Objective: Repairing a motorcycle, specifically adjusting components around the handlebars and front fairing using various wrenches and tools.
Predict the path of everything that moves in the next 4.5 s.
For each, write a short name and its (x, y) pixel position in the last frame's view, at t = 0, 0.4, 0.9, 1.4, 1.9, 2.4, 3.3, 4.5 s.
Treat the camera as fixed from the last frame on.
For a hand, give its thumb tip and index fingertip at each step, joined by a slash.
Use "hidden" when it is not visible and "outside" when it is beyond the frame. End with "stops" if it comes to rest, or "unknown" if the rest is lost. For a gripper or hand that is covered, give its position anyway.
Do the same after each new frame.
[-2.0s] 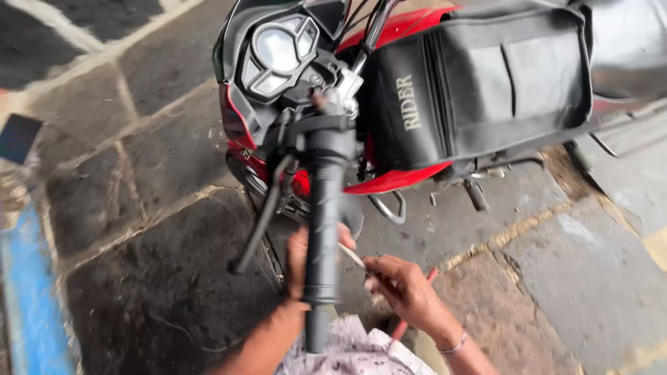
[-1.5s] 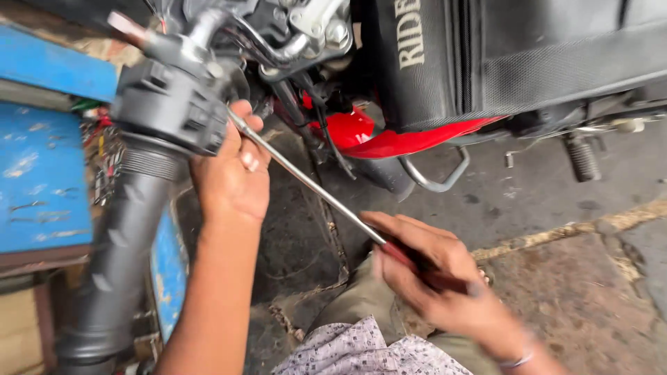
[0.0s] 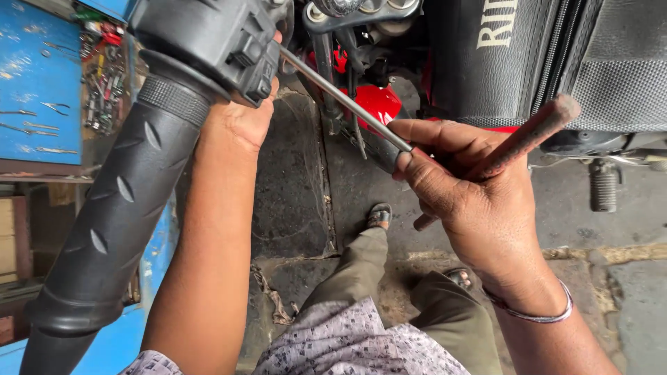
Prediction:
T-handle socket wrench with red handle: (394, 139) (424, 135) (440, 124) (491, 131) (407, 145) (403, 124) (409, 123) (418, 142)
left hand: (252, 62)/(256, 55) (294, 75)/(298, 73) (316, 95)/(323, 96) (358, 85)/(369, 96) (359, 83)/(374, 105) (346, 77)/(351, 71) (358, 73)/(366, 89) (310, 79)/(315, 71)
right hand: (402, 157)/(392, 130) (358, 131)/(357, 105) (452, 116)/(431, 12) (522, 244)/(504, 230) (473, 183)/(435, 129) outside/(657, 237) outside (505, 204)/(465, 235)

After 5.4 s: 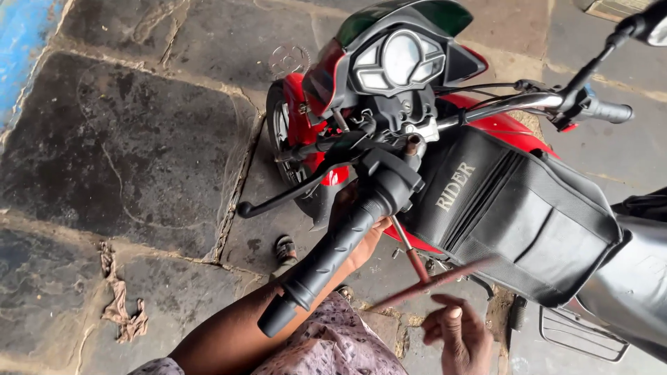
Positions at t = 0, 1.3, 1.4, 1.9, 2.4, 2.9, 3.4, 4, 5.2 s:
T-handle socket wrench with red handle: (411, 253) (418, 255) (417, 254) (422, 260) (407, 281) (387, 276) (346, 239) (336, 230) (339, 209)
left hand: (371, 189)/(373, 194) (373, 185)/(376, 186) (377, 187)/(381, 190) (369, 187)/(375, 193) (332, 175)/(345, 184) (324, 183)/(332, 187) (321, 147)/(321, 151) (327, 114)/(309, 123) (345, 120)/(324, 131)
right hand: (450, 305)/(431, 303) (464, 292)/(455, 283) (452, 288)/(418, 264) (437, 294)/(439, 277) (442, 339)/(438, 321) (415, 323)/(409, 307) (360, 269)/(359, 262) (335, 256)/(337, 248) (330, 227)/(335, 225)

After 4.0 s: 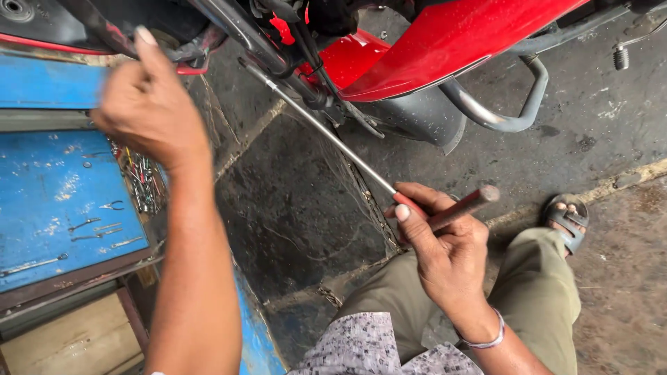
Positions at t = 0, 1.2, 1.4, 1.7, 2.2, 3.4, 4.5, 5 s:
T-handle socket wrench with red handle: (365, 168) (318, 139) (304, 144) (314, 142) (291, 127) (279, 108) (326, 132) (340, 148)
left hand: (146, 37)/(162, 78) (109, 9)/(162, 65) (109, 8)/(163, 66) (113, 9)/(161, 66) (123, 6)/(169, 53) (149, 43)/(183, 76) (315, 125)/(321, 119) (293, 106)/(306, 104)
right hand: (401, 209)/(400, 190) (336, 180)/(340, 167) (330, 197)/(325, 165) (334, 164)/(327, 149) (301, 154)/(298, 123) (315, 167)/(285, 106) (316, 177)/(344, 156) (289, 194)/(302, 199)

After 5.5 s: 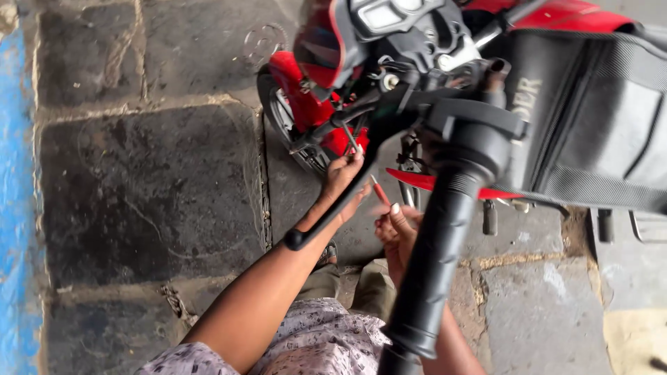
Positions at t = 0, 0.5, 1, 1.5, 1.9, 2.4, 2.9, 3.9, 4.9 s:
T-handle socket wrench with red handle: (373, 180) (378, 183) (367, 185) (370, 184) (376, 182) (360, 163) (351, 183) (347, 181) (356, 180)
left hand: (358, 149)/(360, 165) (364, 150)/(371, 165) (355, 147)/(359, 157) (356, 150)/(357, 166) (368, 157)/(368, 158) (362, 142)/(364, 156) (349, 138)/(356, 145) (323, 100)/(326, 99) (324, 102)/(327, 97)
right hand: (393, 209)/(388, 214) (411, 216)/(383, 225) (395, 233)/(389, 235) (394, 212)/(391, 211) (336, 272)/(345, 277) (400, 249)/(383, 264) (386, 246)/(397, 229) (367, 211)/(364, 201) (380, 211)/(379, 203)

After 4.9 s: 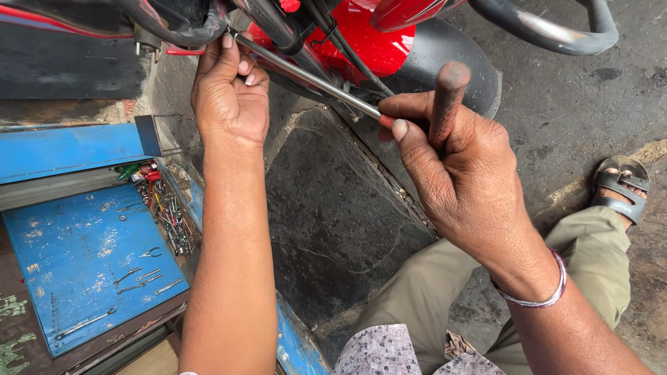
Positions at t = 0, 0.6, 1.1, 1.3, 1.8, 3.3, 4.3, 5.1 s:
T-handle socket wrench with red handle: (349, 100) (344, 68) (333, 70) (331, 92) (342, 83) (342, 70) (343, 100) (314, 106)
left hand: (226, 38)/(225, 27) (234, 49)/(257, 44) (293, 45)/(309, 48) (315, 73)/(322, 70) (305, 55)/(315, 57) (289, 47)/(301, 50) (272, 57)/(289, 56) (287, 65)/(309, 82)
right hand: (400, 125)/(389, 109) (381, 71)/(370, 53) (439, 60)/(476, 11) (410, 160)/(394, 93) (404, 114)/(410, 82) (403, 140)/(375, 92) (416, 123)/(426, 50) (378, 161)/(384, 139)

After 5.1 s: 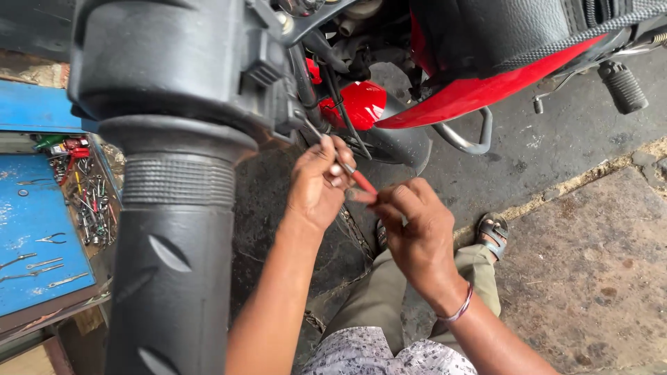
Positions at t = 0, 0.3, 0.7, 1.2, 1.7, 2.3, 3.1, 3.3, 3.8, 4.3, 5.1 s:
T-handle socket wrench with red handle: (346, 168) (357, 162) (344, 166) (348, 162) (348, 160) (342, 168) (336, 166) (340, 162) (322, 193) (280, 167) (219, 152)
left hand: (328, 137)/(338, 149) (335, 136)/(341, 136) (317, 132)/(324, 132) (322, 127)/(328, 125) (317, 124)/(322, 124) (300, 122)/(311, 125) (274, 117)/(293, 112) (236, 93)/(258, 86) (243, 127)/(260, 130) (256, 93)/(242, 88) (205, 106)/(177, 93)
right hand: (379, 205)/(386, 197) (364, 261)/(383, 260) (403, 210)/(387, 230) (382, 225)/(394, 202) (413, 177)/(414, 173) (406, 240)/(400, 238) (360, 195)/(355, 182) (377, 196)/(370, 180) (375, 242)/(356, 216) (351, 213)/(339, 194) (266, 131)/(276, 107)

